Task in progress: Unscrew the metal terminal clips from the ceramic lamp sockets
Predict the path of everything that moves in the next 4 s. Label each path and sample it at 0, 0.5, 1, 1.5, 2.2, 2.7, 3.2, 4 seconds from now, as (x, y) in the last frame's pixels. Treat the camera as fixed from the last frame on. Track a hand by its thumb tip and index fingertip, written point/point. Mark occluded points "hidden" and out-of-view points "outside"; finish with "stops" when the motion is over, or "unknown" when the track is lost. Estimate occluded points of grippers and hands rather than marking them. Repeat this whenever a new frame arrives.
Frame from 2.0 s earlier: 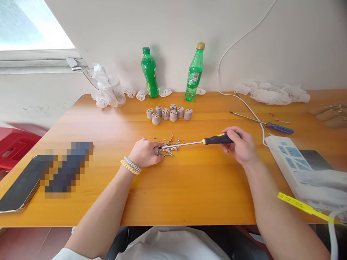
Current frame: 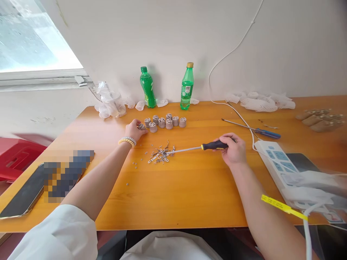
black and yellow screwdriver: (204, 147) (203, 147) (206, 144) (205, 145) (202, 144) (193, 154) (221, 133) (219, 136)
left hand: (148, 131)/(141, 123) (127, 202)/(118, 162) (159, 167)/(155, 140) (167, 151)/(169, 149) (161, 145)/(163, 147) (153, 143)/(154, 145) (153, 145)/(149, 138) (160, 148)/(157, 140)
right hand: (220, 137)/(223, 138) (220, 137)/(224, 138) (223, 136)/(228, 138) (221, 137)/(226, 138) (217, 137)/(219, 138) (203, 163)/(202, 156) (221, 138)/(224, 138) (220, 141)/(222, 142)

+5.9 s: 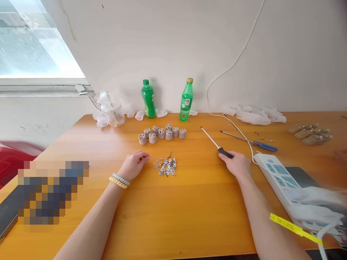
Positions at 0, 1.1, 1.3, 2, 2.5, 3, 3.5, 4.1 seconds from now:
ceramic lamp socket: (143, 139) (141, 138) (141, 138) (147, 158) (147, 155) (143, 158) (145, 157) (145, 155)
left hand: (148, 156)/(149, 159) (146, 142)/(138, 132) (146, 143)/(142, 138) (151, 160)/(150, 154) (153, 159)/(145, 152) (152, 159)/(145, 153) (146, 157)/(148, 150) (146, 157)/(148, 148)
right hand: (220, 153)/(222, 153) (220, 154)/(223, 153) (220, 154)/(223, 152) (219, 156)/(225, 152) (220, 151)/(229, 145) (218, 156)/(229, 150) (164, 167)/(161, 170) (158, 163)/(160, 166)

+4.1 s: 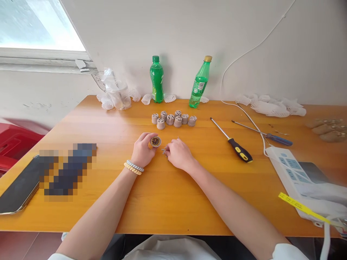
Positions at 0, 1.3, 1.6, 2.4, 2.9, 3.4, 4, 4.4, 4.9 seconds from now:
ceramic lamp socket: (156, 142) (163, 155) (163, 155) (156, 145) (161, 148) (162, 147) (160, 145) stops
left hand: (155, 144)/(158, 135) (161, 159)/(169, 153) (162, 159)/(169, 153) (161, 150)/(156, 142) (164, 151)/(162, 144) (164, 151)/(163, 143) (161, 149)/(160, 140) stops
right hand: (167, 151)/(169, 154) (167, 154)/(166, 159) (167, 155)/(164, 159) (186, 147)/(184, 148) (184, 148)/(182, 147) (174, 150)/(172, 145) (175, 151)/(174, 146) (185, 143)/(180, 137) (186, 146)/(181, 144)

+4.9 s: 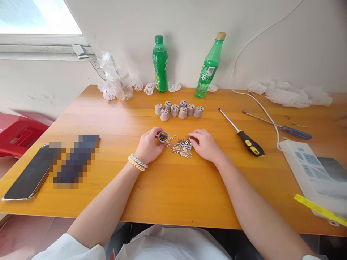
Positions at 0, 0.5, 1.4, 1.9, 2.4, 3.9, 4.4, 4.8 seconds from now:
ceramic lamp socket: (163, 137) (168, 141) (172, 143) (172, 143) (148, 125) (172, 134) (175, 136) (162, 132)
metal terminal clip: hidden hidden hidden hidden (185, 136) (181, 136) (180, 135) (163, 130)
left hand: (164, 142)/(164, 133) (170, 145)/(169, 136) (176, 147)/(175, 147) (180, 149)/(175, 150) (159, 124)/(153, 133) (179, 131)/(174, 141) (174, 129)/(174, 136) (158, 125)/(161, 129)
right hand: (192, 138)/(186, 136) (190, 141)/(187, 142) (178, 151)/(172, 145) (182, 154)/(171, 143) (188, 134)/(188, 138) (185, 140)/(180, 138) (183, 144)/(180, 146) (222, 137)/(228, 129)

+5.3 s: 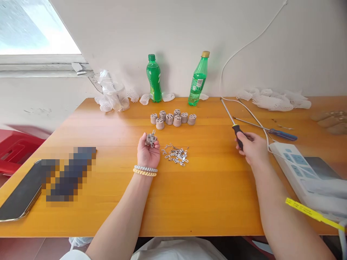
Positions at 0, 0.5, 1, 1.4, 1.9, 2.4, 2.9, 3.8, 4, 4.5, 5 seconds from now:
black and yellow screwdriver: (224, 135) (218, 134) (212, 140) (210, 140) (209, 140) (205, 141) (211, 141) (214, 144) (208, 150) (212, 147) (213, 147)
ceramic lamp socket: (151, 139) (150, 139) (156, 141) (157, 141) (158, 141) (155, 140) (154, 140) (152, 141) (154, 141) (149, 140) (151, 139)
metal terminal clip: (152, 138) (152, 138) (158, 140) (160, 141) (160, 140) (160, 140) hidden hidden hidden hidden hidden
left hand: (146, 133)/(150, 136) (145, 132)/(148, 136) (152, 134)/(153, 139) (154, 134)/(154, 139) (154, 134)/(154, 139) (155, 133)/(153, 140) (159, 136)/(155, 145) (152, 133)/(152, 139) (162, 135)/(159, 143) (153, 132)/(151, 141) (153, 132)/(151, 142)

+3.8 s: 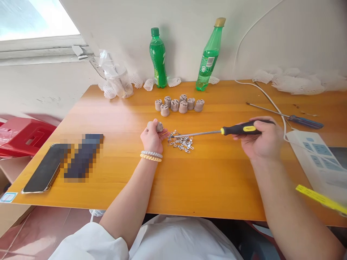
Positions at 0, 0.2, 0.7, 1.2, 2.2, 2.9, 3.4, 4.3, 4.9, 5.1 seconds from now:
black and yellow screwdriver: (224, 131) (216, 136) (221, 133) (222, 133) (219, 130) stops
ceramic lamp socket: (157, 127) (159, 127) (154, 126) (156, 126) (146, 124) (155, 126) (164, 128) (161, 127) (145, 125) (147, 125)
metal terminal clip: hidden hidden hidden hidden (147, 123) (157, 125) (164, 128) (162, 127) (146, 124) (147, 124)
left hand: (157, 119)/(157, 125) (167, 121)/(164, 129) (157, 119)/(156, 128) (158, 118)/(156, 129) (141, 117)/(143, 122) (151, 118)/(154, 124) (159, 120)/(164, 125) (156, 120)/(160, 126) (139, 119)/(144, 124) (141, 119)/(146, 124)
right hand: (253, 125)/(254, 122) (244, 128)/(245, 125) (250, 125)/(252, 124) (252, 125)/(253, 124) (217, 134)/(215, 129) (166, 133)/(167, 135) (163, 121)/(164, 123) (169, 110)/(171, 116) (159, 123)/(158, 125) (159, 124)/(158, 126)

